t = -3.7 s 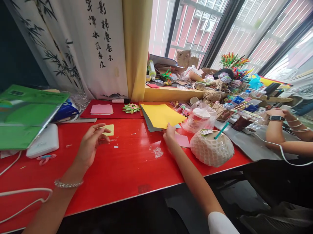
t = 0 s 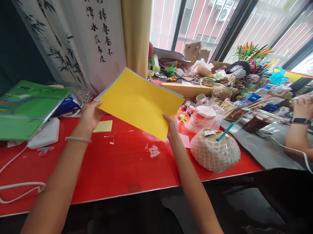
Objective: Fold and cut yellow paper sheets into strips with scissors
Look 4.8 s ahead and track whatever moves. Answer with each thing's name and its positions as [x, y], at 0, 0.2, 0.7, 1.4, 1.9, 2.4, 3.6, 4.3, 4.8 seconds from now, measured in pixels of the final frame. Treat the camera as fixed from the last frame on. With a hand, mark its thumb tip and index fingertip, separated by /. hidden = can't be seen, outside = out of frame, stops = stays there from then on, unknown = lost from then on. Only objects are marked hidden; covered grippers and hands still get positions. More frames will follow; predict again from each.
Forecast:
stack of colored paper with yellow top: [140, 103] [127, 108] [117, 102] [107, 101] [119, 120] [121, 110] [149, 99] [139, 104] [133, 107]
left hand: [104, 102]/[104, 100] [93, 105]/[95, 104] [110, 115]/[107, 109] [111, 117]/[111, 113] [113, 127]/[114, 127] [100, 109]/[96, 106] [123, 129]/[123, 128] [124, 130]/[126, 130] [124, 131]/[127, 130]
right hand: [164, 114]/[164, 111] [161, 116]/[161, 112] [159, 115]/[160, 113] [162, 116]/[163, 115] [179, 116]/[173, 121] [165, 111]/[163, 110] [172, 109]/[169, 108] unknown

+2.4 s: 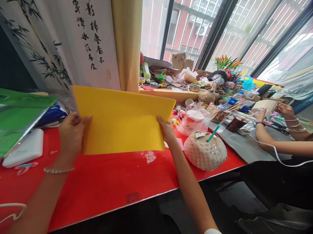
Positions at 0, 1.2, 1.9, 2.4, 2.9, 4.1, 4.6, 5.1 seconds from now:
stack of colored paper with yellow top: [123, 121] [147, 109] [137, 113] [131, 115] [128, 118] stops
large yellow paper sheet: hidden hidden hidden hidden hidden [149, 114] [148, 117] [141, 122]
small pale yellow paper squares: [95, 135] [95, 135] [95, 135] [95, 135] [95, 135] [96, 132] [92, 128] [68, 134]
left hand: [95, 118]/[89, 114] [118, 136]/[118, 136] [119, 137]/[120, 137] [119, 139]/[121, 138] [121, 140]/[124, 139] [102, 135]/[99, 129] [88, 131]/[90, 128] [60, 138]/[65, 137]

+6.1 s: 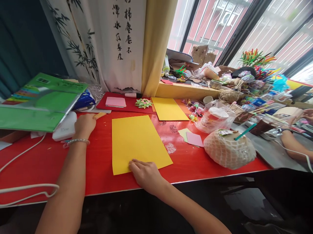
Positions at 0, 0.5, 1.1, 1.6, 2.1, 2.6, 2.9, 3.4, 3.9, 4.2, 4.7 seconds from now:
large yellow paper sheet: [138, 143] [138, 143] [138, 143] [138, 143] [137, 140] [143, 135] [147, 130] [149, 125] [150, 121] [148, 122] [151, 123]
small pale yellow paper squares: [99, 116] [108, 121] [121, 127] [110, 126] [99, 125] stops
right hand: [135, 166]/[132, 172] [130, 168]/[130, 169] [130, 169]/[130, 169] [130, 168]/[129, 168] [137, 160]/[131, 158] [151, 149]/[149, 141] [166, 143]/[161, 146] [160, 150]/[154, 141] [162, 151]/[153, 143] [162, 153]/[155, 141] [160, 157]/[152, 146]

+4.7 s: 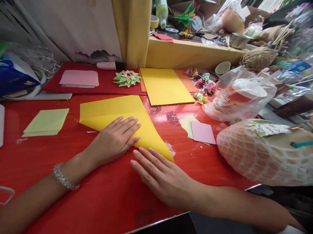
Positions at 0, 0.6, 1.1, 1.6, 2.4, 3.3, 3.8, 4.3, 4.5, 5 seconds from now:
left hand: [137, 138]/[141, 125] [136, 139]/[145, 125] [137, 139]/[146, 127] stops
right hand: [148, 177]/[133, 162] [146, 177]/[141, 154] stops

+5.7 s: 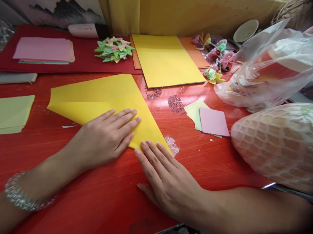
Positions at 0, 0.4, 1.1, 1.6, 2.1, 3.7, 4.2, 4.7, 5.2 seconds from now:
large yellow paper sheet: [114, 104] [114, 105] [116, 109] [124, 112] [125, 120] [126, 126] stops
left hand: [131, 136]/[140, 120] [133, 139]/[137, 119] [148, 190]/[156, 158] [48, 139]/[47, 119] [93, 153]/[85, 126] unknown
right hand: [140, 183]/[138, 154] [137, 196]/[147, 174] [169, 207]/[170, 189] [192, 201]/[186, 192] outside [221, 25]/[226, 25] unknown

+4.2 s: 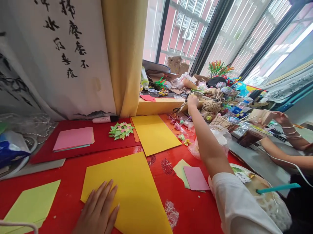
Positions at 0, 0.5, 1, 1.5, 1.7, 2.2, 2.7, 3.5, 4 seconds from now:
large yellow paper sheet: [128, 190] [128, 190] [128, 190] [128, 190] [128, 190] [128, 190] [128, 190] [135, 201] [105, 171]
black-handled scissors: hidden [186, 100] [138, 130] outside [128, 220] outside [140, 222] outside [162, 185]
left hand: [118, 208]/[119, 186] [118, 207]/[119, 185] [102, 204]/[115, 187] [101, 217]/[115, 200] [106, 213]/[115, 190] outside/[130, 233] [100, 233]/[106, 218] [94, 202]/[94, 195] [81, 195]/[81, 187]

